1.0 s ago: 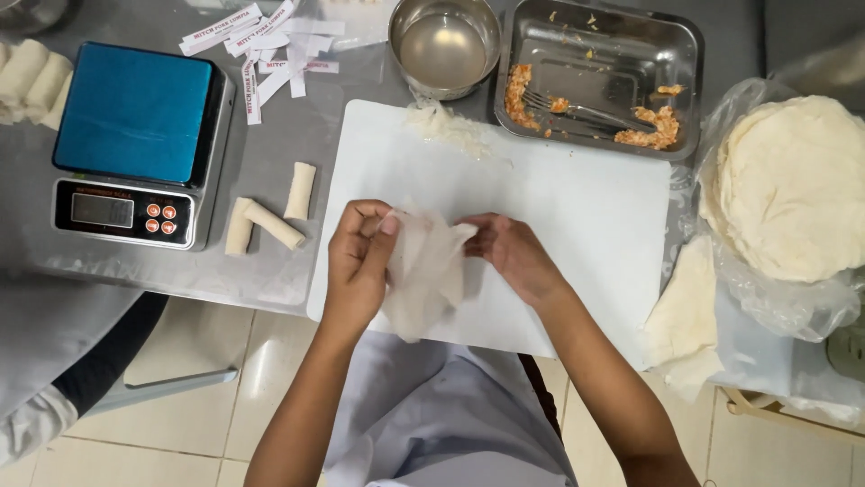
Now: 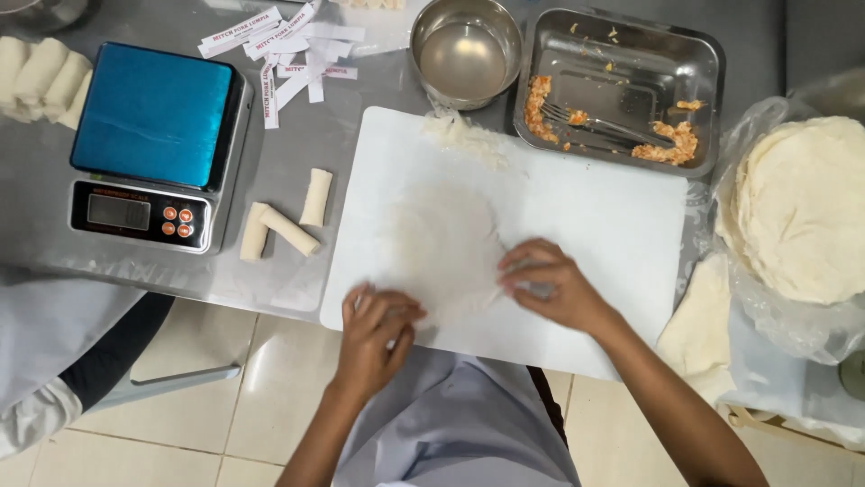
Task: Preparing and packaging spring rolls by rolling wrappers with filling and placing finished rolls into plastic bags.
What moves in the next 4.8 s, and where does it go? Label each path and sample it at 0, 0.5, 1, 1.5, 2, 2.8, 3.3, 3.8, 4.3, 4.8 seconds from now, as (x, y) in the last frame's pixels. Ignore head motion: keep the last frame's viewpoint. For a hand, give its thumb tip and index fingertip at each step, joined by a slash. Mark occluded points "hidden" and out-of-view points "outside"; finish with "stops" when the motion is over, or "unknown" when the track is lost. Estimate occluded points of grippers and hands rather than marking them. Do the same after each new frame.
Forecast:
metal fork: (604, 127) (604, 127) (604, 127) (611, 113) (626, 96) (619, 118) (608, 126) (615, 106) (486, 299) (500, 296)
portion of orange filling: hidden hidden hidden hidden (553, 102) (564, 110) (548, 120) (563, 83) (444, 312) (452, 306)
left hand: (407, 322)/(423, 314) (417, 323)/(415, 320) (447, 295)/(404, 243) (446, 295)/(409, 242) (446, 293)/(410, 242) (446, 298)/(412, 247) (402, 323)/(391, 304) (377, 333)/(368, 318) (426, 350)/(422, 341) (427, 334)/(427, 333)
right hand: (508, 284)/(502, 279) (439, 98)/(455, 77) (420, 236)/(415, 196) (626, 126)/(615, 127) (640, 96)/(627, 97) (628, 128)/(621, 116) (617, 126)/(609, 125) (622, 107)/(614, 106) (495, 288)/(503, 287) (512, 290)/(518, 291)

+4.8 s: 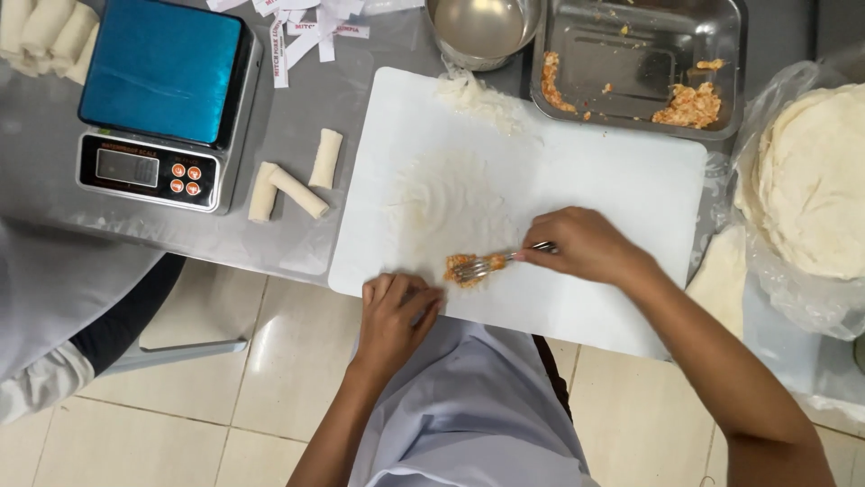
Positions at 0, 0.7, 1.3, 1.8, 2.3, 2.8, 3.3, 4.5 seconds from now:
metal fork: (514, 256) (628, 69) (631, 60) (610, 58) (614, 110) (525, 245) (638, 112) (654, 84)
portion of orange filling: (464, 269) (466, 270) (466, 270) (466, 270) (466, 270) (459, 272) (459, 272) (453, 244)
left hand: (438, 298)/(438, 297) (439, 298)/(439, 293) (437, 298)/(440, 293) (438, 299)/(439, 293) (436, 298)/(438, 292) (432, 296)/(436, 300) (430, 295)/(433, 298) (414, 268)/(423, 251)
right hand: (525, 254)/(530, 256) (627, 67)/(641, 78) (631, 61)/(638, 75) (607, 57)/(612, 72) (618, 114)/(619, 117) (523, 241)/(535, 245) (643, 130)/(642, 125) (494, 250)/(483, 241)

